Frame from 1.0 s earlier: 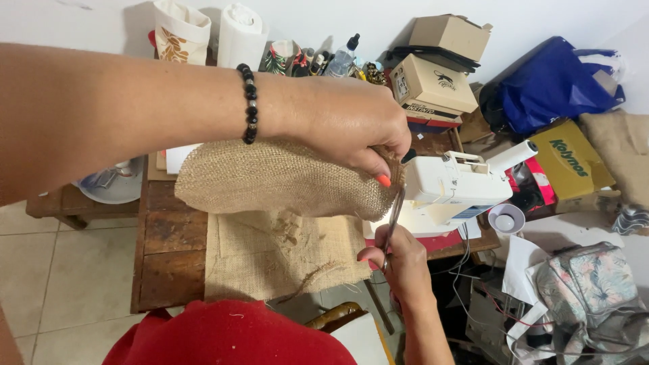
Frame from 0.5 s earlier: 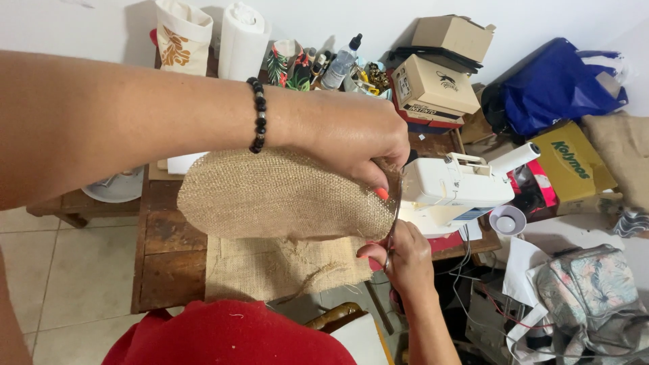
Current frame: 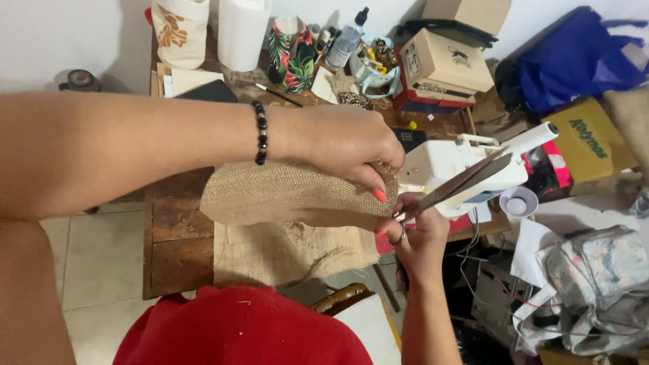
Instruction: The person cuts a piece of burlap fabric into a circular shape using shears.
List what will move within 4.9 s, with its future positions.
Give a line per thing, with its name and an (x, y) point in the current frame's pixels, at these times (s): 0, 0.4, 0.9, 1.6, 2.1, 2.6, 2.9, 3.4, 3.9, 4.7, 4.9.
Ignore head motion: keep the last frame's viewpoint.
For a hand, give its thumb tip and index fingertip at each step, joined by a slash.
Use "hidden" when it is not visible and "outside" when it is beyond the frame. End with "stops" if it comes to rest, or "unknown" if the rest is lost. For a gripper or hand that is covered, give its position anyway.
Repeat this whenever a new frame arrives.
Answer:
rounded burlap piece: (299, 193) (331, 207) (340, 180) (375, 176) (366, 151) (356, 169) (350, 168) (340, 163) (332, 169) (336, 186) (332, 183)
metal shears: (438, 196) (434, 190) (431, 197) (394, 218) (393, 214) (403, 225) (406, 221) stops
left hand: (385, 200)/(388, 182) (322, 202)/(334, 165) (358, 135)/(362, 123) (429, 140)/(424, 123) (435, 105)/(420, 89) (427, 136)/(424, 122) (416, 125)/(410, 118) (414, 132)/(402, 124) (411, 139)/(407, 127) (402, 159)/(398, 144) (401, 158)/(391, 143)
right hand: (376, 239)/(394, 207) (380, 205)/(397, 203) (378, 202)/(395, 220) (363, 254)/(382, 209) (358, 246)/(374, 242) (371, 262)/(380, 233) (371, 251)/(388, 243) (379, 256)/(390, 239) (377, 248)/(405, 246) (379, 252)/(408, 247) (377, 249)/(400, 246)

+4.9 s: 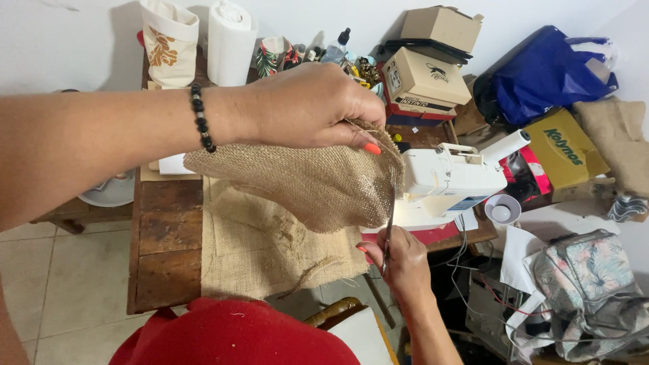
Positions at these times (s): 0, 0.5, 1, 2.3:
rounded burlap piece: (310, 179) (312, 195) (310, 183) (309, 190)
left hand: (374, 153)/(364, 140) (375, 175)/(371, 162) (369, 164)/(367, 154) (372, 181)/(371, 170)
right hand: (362, 249)/(385, 247) (363, 259)/(389, 231) (367, 251)/(394, 248) (374, 255)/(410, 254)

